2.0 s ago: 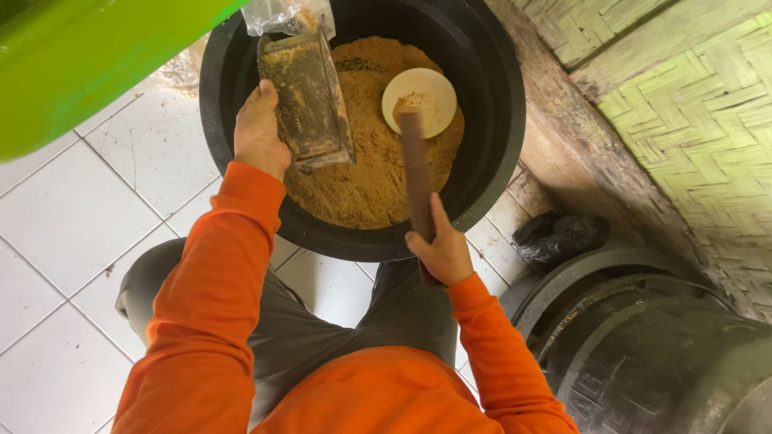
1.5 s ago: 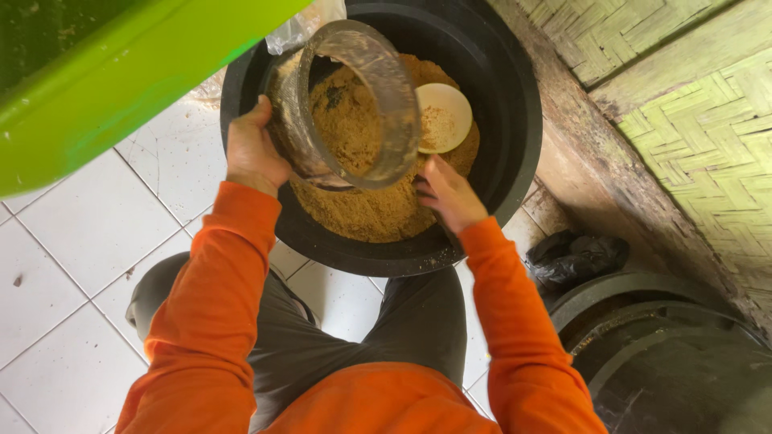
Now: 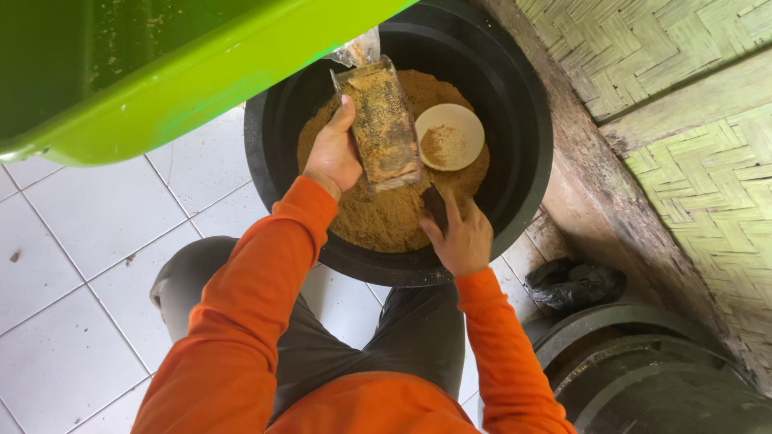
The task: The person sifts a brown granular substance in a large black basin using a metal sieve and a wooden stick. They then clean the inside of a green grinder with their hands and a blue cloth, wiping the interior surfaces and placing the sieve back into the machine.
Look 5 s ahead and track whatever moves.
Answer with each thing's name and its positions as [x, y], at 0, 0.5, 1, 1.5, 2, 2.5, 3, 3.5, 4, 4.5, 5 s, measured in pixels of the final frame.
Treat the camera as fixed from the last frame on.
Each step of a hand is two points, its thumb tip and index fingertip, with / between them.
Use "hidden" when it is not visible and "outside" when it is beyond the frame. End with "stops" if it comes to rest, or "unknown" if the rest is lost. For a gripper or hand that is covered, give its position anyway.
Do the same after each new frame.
ring-shaped metal mesh sieve: [379, 125] [352, 123] [351, 105] [345, 95] [361, 109] [368, 106] [364, 106] [366, 109] [376, 125] [366, 96] [368, 126]
flat dark wooden stick: [435, 215] [464, 207] [421, 230] [394, 230] [420, 216] [423, 209] [438, 191] [423, 216] [418, 236] [425, 205] [415, 229]
left hand: [343, 94]/[374, 92] [298, 87]/[317, 98] [317, 88]/[321, 86] [316, 93]/[320, 84] [318, 86]/[329, 85] [367, 114]/[364, 97] [382, 135]/[385, 125] [370, 131]/[371, 102] [359, 118]/[356, 99] [354, 110]/[357, 85] [337, 87]/[341, 90]
right hand: [423, 220]/[450, 186] [470, 269]/[489, 240] [447, 304]/[459, 270] [422, 314]/[431, 275] [436, 303]/[454, 268] [439, 289]/[457, 249] [454, 276]/[471, 237] [446, 303]/[459, 265] [439, 312]/[454, 270] [435, 297]/[456, 264] [440, 307]/[452, 275]

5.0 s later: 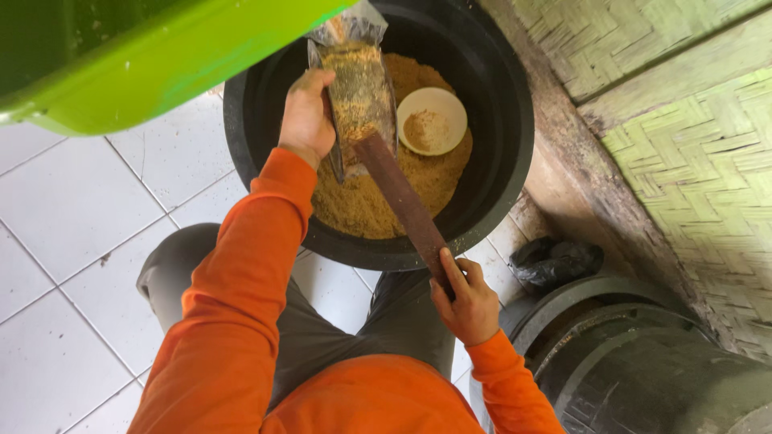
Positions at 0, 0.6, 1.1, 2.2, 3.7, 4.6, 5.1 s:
ring-shaped metal mesh sieve: [355, 106] [348, 107] [348, 92] [363, 87] [341, 104] [436, 95] [438, 114]
flat dark wooden stick: [405, 207] [397, 207] [378, 168] [428, 175] [450, 202] [433, 226] [433, 226]
left hand: [322, 67]/[326, 70] [317, 74]/[320, 71] [319, 76]/[325, 72] [369, 141]/[371, 107] [327, 114]/[328, 82] [249, 68]/[235, 75] [242, 40]/[232, 44]
right hand: [433, 282]/[444, 250] [421, 283]/[431, 245] [406, 256]/[420, 219] [441, 257]/[459, 220] [443, 256]/[469, 223] [454, 145]/[533, 108] [464, 151]/[536, 97]

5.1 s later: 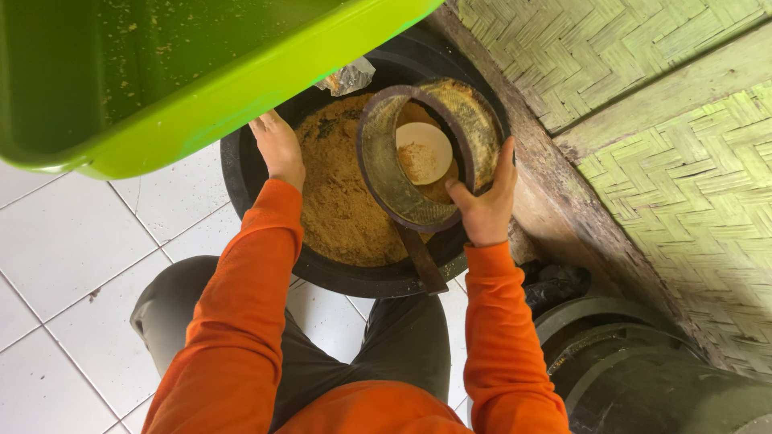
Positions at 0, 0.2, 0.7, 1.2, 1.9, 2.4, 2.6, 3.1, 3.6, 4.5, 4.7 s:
ring-shaped metal mesh sieve: [428, 154] [417, 148] [413, 150] [420, 142] [415, 147] [406, 159] [401, 168] [415, 178] [402, 188] [391, 152] [402, 161]
left hand: [250, 95]/[239, 98] [304, 91]/[304, 93] [295, 93]/[308, 85] [347, 116]/[349, 118] [364, 140]/[365, 153] [362, 150]/[363, 161] [359, 146]/[361, 162] [363, 153]/[362, 167] [356, 159]/[356, 169] [378, 201]/[376, 127] [382, 202]/[385, 133]
right hand: [453, 187]/[515, 138] [451, 188]/[505, 126] [440, 187]/[485, 120] [472, 156]/[475, 140] [574, 160]/[548, 150] [513, 146]/[460, 146] [526, 143]/[464, 143] [531, 145]/[503, 152] [519, 131]/[462, 130] [540, 192]/[577, 142] [460, 172]/[468, 130]

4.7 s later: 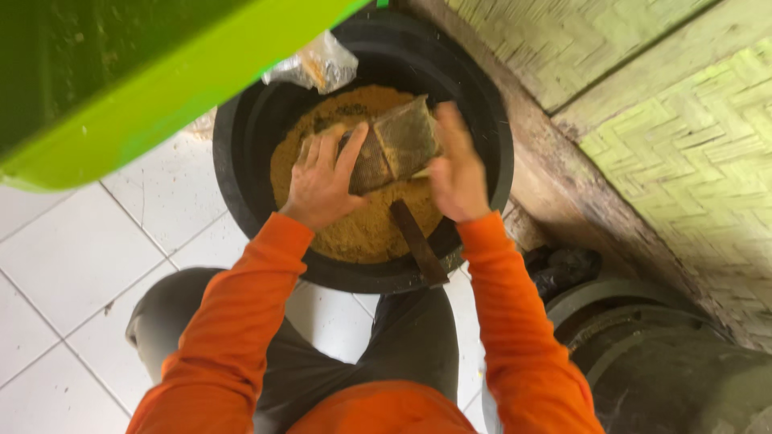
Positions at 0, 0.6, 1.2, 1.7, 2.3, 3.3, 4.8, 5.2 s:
ring-shaped metal mesh sieve: [384, 147] [386, 149] [368, 143] [365, 146] [354, 142] [366, 143] [425, 139] [314, 275]
left hand: [368, 191]/[361, 119] [363, 195]/[362, 121] [367, 185]/[350, 102] [369, 187]/[335, 114] [368, 186]/[337, 113] [356, 180]/[306, 113] [378, 178]/[354, 152] [113, 337]/[138, 203]
right hand: [442, 156]/[448, 109] [461, 157]/[454, 125] [409, 163]/[419, 114] [430, 174]/[460, 100] [359, 204]/[377, 138] [429, 210]/[451, 184] [374, 290]/[395, 259] [529, 358]/[472, 293]

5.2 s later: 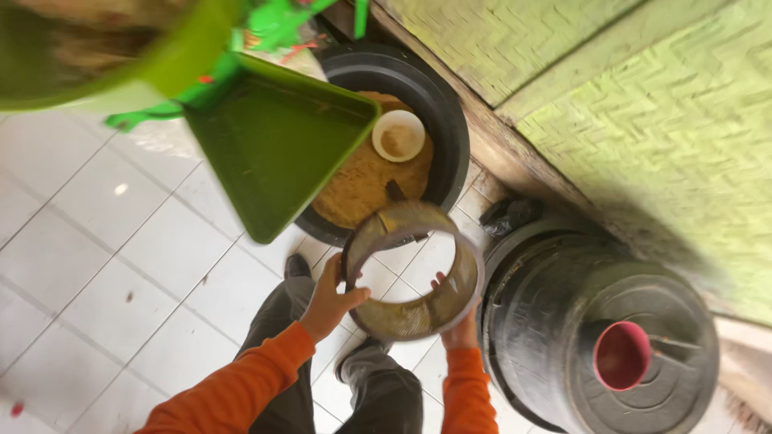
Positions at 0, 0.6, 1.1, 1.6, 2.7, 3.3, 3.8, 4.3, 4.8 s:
ring-shaped metal mesh sieve: [411, 270] [146, 341] outside outside outside outside [230, 16] [232, 27] [238, 39]
green grinder door with round hopper and chute: [193, 84] [193, 84] [193, 84] [469, 28] [505, 83] [458, 89] stops
left hand: [368, 289]/[353, 254] [44, 433]/outside outside outside outside outside [191, 7]/outside [196, 18]/[208, 1] [200, 30]/[215, 18]
right hand: [478, 293]/[457, 272] [412, 341]/[436, 326] [452, 227]/[461, 230] [452, 149]/[439, 157] [463, 93]/[449, 85] [395, 18]/[411, 18] [416, 13]/[429, 15] [412, 14]/[424, 15] [419, 17]/[429, 18]

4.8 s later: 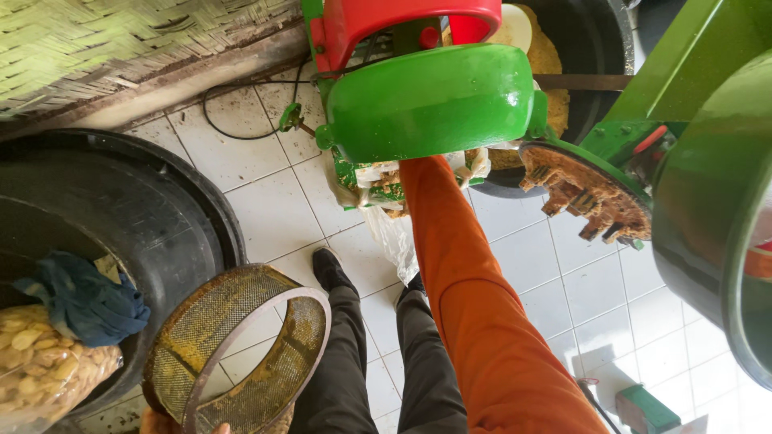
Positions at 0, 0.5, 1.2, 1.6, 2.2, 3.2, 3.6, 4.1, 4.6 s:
ring-shaped metal mesh sieve: [238, 352] [243, 352] [245, 345] [251, 335] [281, 339] [276, 321] [282, 322] [276, 323] [274, 325]
left hand: [225, 418]/[193, 377] [232, 410]/[196, 373] [228, 407]/[195, 364] [228, 399]/[188, 352] [252, 401]/[205, 349] [251, 378]/[198, 331] [256, 379]/[205, 330] [249, 379]/[195, 333] [246, 383]/[194, 337]
right hand: [374, 88]/[379, 70] [410, 69]/[414, 53] [384, 145]/[381, 138] [378, 130]/[381, 126] [395, 75]/[399, 64] [389, 92]/[394, 79] [390, 87]/[395, 71] [377, 105]/[380, 91] [374, 124]/[371, 119]

